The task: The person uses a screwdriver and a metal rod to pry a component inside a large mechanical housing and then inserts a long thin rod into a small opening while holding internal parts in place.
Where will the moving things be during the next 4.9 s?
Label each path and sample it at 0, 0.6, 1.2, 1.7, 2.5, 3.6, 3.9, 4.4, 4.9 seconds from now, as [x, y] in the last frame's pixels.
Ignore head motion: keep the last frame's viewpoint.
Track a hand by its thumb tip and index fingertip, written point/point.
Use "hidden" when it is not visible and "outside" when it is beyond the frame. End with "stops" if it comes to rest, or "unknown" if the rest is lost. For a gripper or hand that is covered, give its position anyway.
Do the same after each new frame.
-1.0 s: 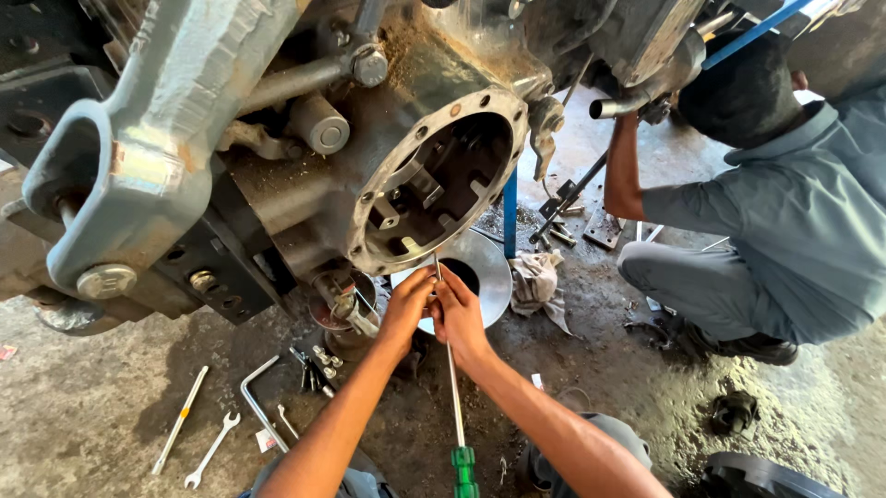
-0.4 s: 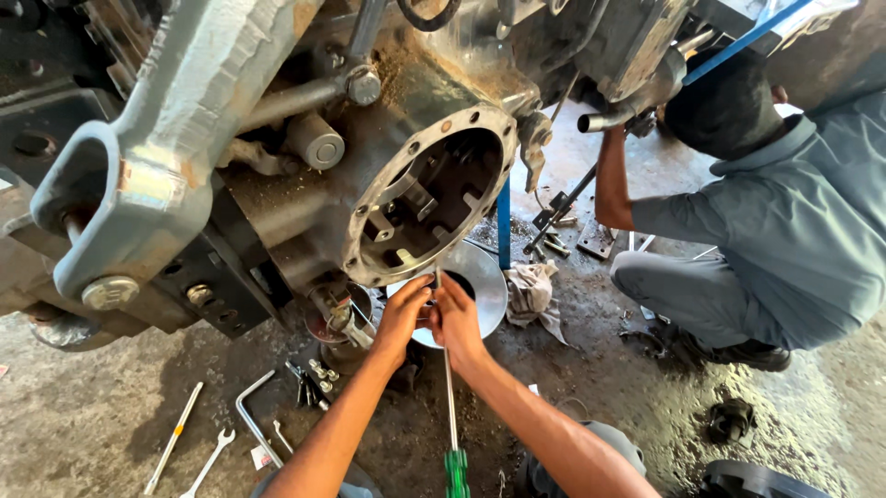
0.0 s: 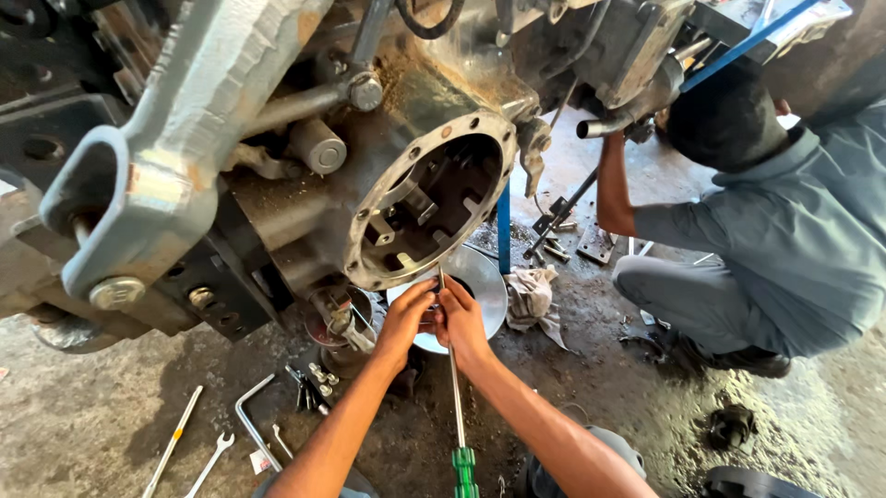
long green-handled screwdriver: [457, 394] [452, 398] [456, 396] [452, 398] [458, 397] [477, 375] [478, 359] [487, 388] hidden
left hand: [428, 297]/[437, 284] [429, 290]/[437, 278] [429, 294]/[437, 282] [427, 293]/[435, 281] [428, 295]/[434, 281] [422, 310]/[430, 268] [429, 309]/[430, 272] [428, 316]/[421, 288] [434, 319]/[432, 294]
right hand: [443, 292]/[438, 277] [439, 293]/[432, 276] [439, 294]/[431, 278] [439, 296]/[431, 284] [443, 289]/[437, 274] [468, 281]/[464, 270] [470, 278]/[459, 272] [460, 292]/[451, 284] [455, 287]/[455, 266]

